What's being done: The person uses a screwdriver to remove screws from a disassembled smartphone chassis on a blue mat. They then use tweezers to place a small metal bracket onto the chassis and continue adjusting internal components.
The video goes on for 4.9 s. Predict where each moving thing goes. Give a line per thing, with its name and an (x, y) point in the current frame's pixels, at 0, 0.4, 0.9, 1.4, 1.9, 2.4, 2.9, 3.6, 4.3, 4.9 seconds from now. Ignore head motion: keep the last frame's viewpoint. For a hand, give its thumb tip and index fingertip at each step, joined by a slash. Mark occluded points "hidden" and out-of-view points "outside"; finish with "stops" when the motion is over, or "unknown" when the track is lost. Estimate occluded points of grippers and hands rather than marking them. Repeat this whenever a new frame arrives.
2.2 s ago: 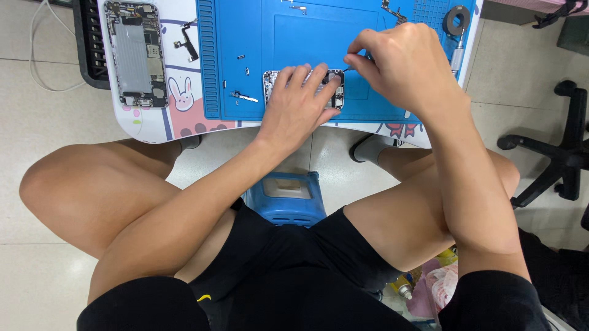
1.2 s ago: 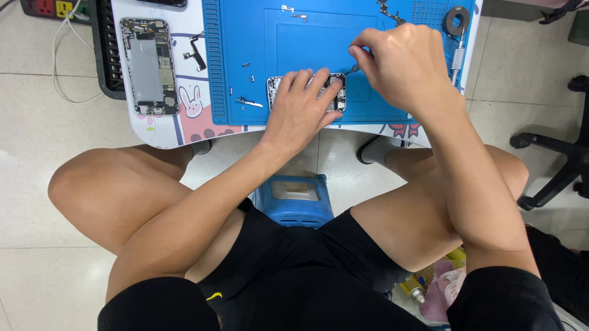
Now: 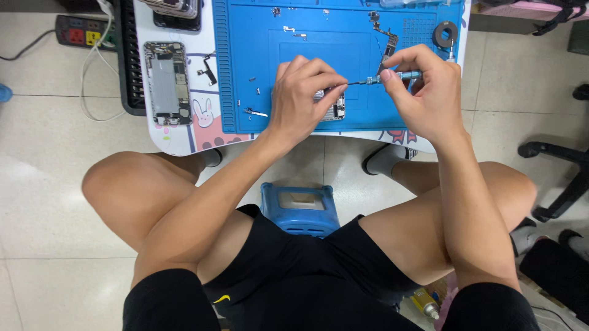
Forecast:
blue precision screwdriver: (398, 76) (413, 55) (440, 41) (461, 48) (437, 60) (414, 63) (410, 63) (384, 59) (419, 58) (412, 61)
left hand: (346, 86)/(346, 84) (313, 42)/(310, 45) outside (258, 17)/(249, 10) (240, 10)/(245, 18) (238, 15)/(241, 23) (271, 24)/(273, 30) (327, 45)/(341, 57) (339, 49)/(354, 60) (345, 52)/(359, 69)
right hand: (386, 70)/(386, 68) (407, 47)/(408, 42) (433, 32)/(433, 25) (448, 39)/(449, 33) (420, 56)/(421, 42) (399, 59)/(398, 46) (394, 58)/(395, 48) (369, 59)/(371, 57) (395, 51)/(394, 52) (390, 54)/(390, 57)

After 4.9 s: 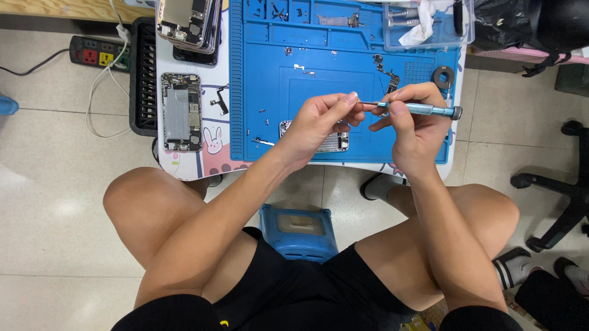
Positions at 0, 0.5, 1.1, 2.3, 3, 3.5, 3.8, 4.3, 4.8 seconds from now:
silver phone chassis: (318, 137) (318, 137) (318, 137) (318, 129) (320, 128) (316, 129) (317, 128) (321, 129) (338, 115)
blue precision screwdriver: (416, 109) (429, 102) (445, 106) (455, 101) (444, 108) (433, 111) stops
curved metal tweezers: (412, 138) (412, 138) (412, 138) (412, 138) (412, 138) (412, 138) (411, 130) (410, 128) (425, 111)
left hand: (354, 95)/(365, 110) (279, 26)/(273, 29) (260, 30)/(259, 26) (326, 145)/(336, 122) (313, 145)/(321, 111) (313, 147)/(324, 109) (314, 144)/(307, 111) (313, 145)/(314, 113) (332, 127)/(334, 97)
right hand: (395, 101)/(394, 102) (407, 90)/(407, 91) (422, 92)/(423, 93) (451, 102)/(458, 92) (438, 112)/(449, 103) (413, 127)/(423, 131) (411, 123)/(424, 133) (408, 123)/(415, 131) (415, 121)/(427, 122)

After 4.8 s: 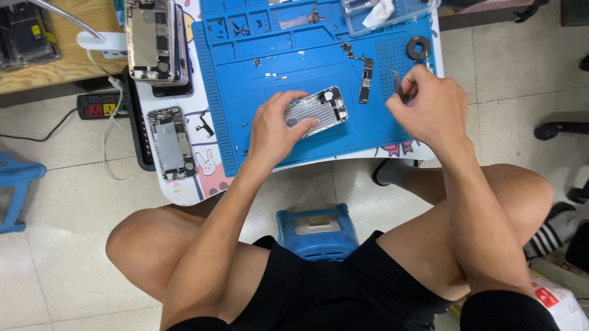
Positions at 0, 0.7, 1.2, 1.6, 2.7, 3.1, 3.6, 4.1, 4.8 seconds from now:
silver phone chassis: (315, 112) (325, 127) (309, 116) stops
curved metal tweezers: (400, 87) (363, 104) (343, 101) (341, 101) (339, 103) (340, 116) (338, 117) (346, 113) (373, 72)
small metal bracket: (246, 124) (246, 124) hidden hidden hidden hidden (319, 110) (318, 103) (308, 98)
left hand: (312, 125)/(307, 96) (321, 130)/(318, 115) (285, 118)/(289, 100) (242, 122)/(246, 116) (237, 136)/(243, 141) (289, 119)/(289, 120) (316, 110)/(327, 106) (320, 104)/(324, 103) (303, 99)/(308, 98)
right hand: (395, 100)/(407, 98) (343, 106)/(351, 115) (328, 99)/(336, 113) (334, 97)/(342, 107) (327, 101)/(340, 98) (319, 115)/(316, 113) (321, 110)/(312, 106) (332, 108)/(320, 99) (369, 77)/(357, 68)

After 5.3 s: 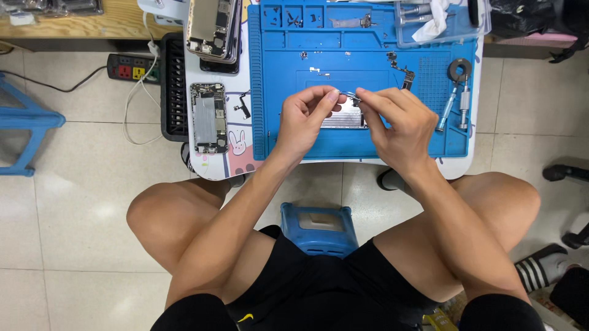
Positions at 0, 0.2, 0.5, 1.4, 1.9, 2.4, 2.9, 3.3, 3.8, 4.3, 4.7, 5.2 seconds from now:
curved metal tweezers: (359, 99) (353, 100) (347, 102) (350, 107) (351, 122) (346, 129) (345, 131) (345, 130) (348, 129) (346, 130) (347, 129) (377, 114)
small metal bracket: (341, 93) (336, 92) (333, 98) (338, 102) (334, 119) (328, 129) (330, 130) (330, 129) (333, 130) (332, 130) (333, 130) hidden
left hand: (340, 93)/(342, 92) (336, 94)/(339, 93) (332, 98)/(335, 97) (335, 106)/(338, 95) (312, 128)/(320, 112) (312, 125)/(318, 118) (320, 121)/(323, 126) (321, 125)/(325, 126) (319, 124)/(324, 126) (317, 122)/(322, 127) (319, 125)/(323, 125) (315, 124)/(321, 125)
right hand: (363, 98)/(354, 93) (359, 100)/(351, 96) (358, 100)/(347, 100) (362, 105)/(352, 107) (355, 116)/(350, 122) (345, 127)/(343, 128) (344, 128)/(341, 128) (344, 129)/(342, 127) (346, 127)/(344, 127) (345, 126)/(342, 127) (345, 126)/(343, 126) (369, 111)/(368, 100)

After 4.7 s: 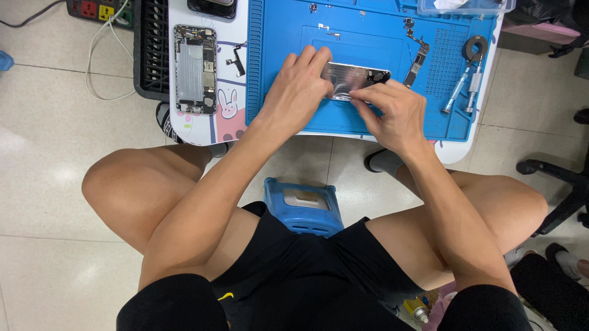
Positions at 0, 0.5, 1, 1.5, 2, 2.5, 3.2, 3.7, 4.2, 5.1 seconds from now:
curved metal tweezers: (355, 98) (393, 83) (398, 76) (426, 51) (346, 95) (355, 89) (383, 80) (383, 86) (379, 90) (371, 92)
left hand: (323, 91)/(328, 92) (318, 90)/(325, 92) (320, 97)/(330, 72) (287, 84)/(282, 78) (264, 99)/(260, 95) (263, 95)/(257, 93) (332, 81)/(338, 67) (349, 79)/(358, 64) (347, 85)/(358, 67) (338, 85)/(352, 77)
right hand: (354, 94)/(352, 94) (384, 79)/(385, 66) (389, 71)/(388, 56) (428, 54)/(415, 49) (344, 97)/(342, 93) (352, 88)/(349, 84) (375, 76)/(371, 71) (385, 85)/(380, 80) (381, 89)/(376, 85) (378, 89)/(370, 92)

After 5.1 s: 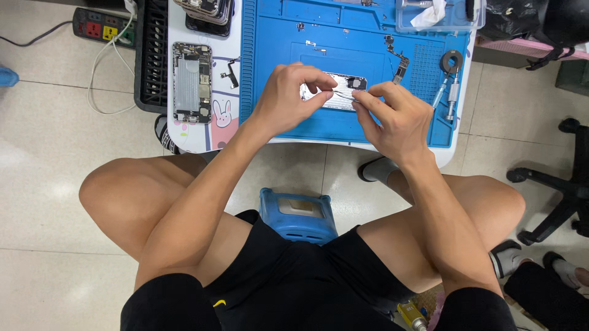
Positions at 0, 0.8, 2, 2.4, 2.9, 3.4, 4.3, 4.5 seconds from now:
curved metal tweezers: (355, 98) (339, 99) (337, 100) stops
left hand: (325, 93)/(337, 85) (299, 103)/(303, 93) (303, 102)/(311, 99) stops
right hand: (361, 95)/(355, 99) (332, 96)/(334, 93) (338, 99)/(334, 96) stops

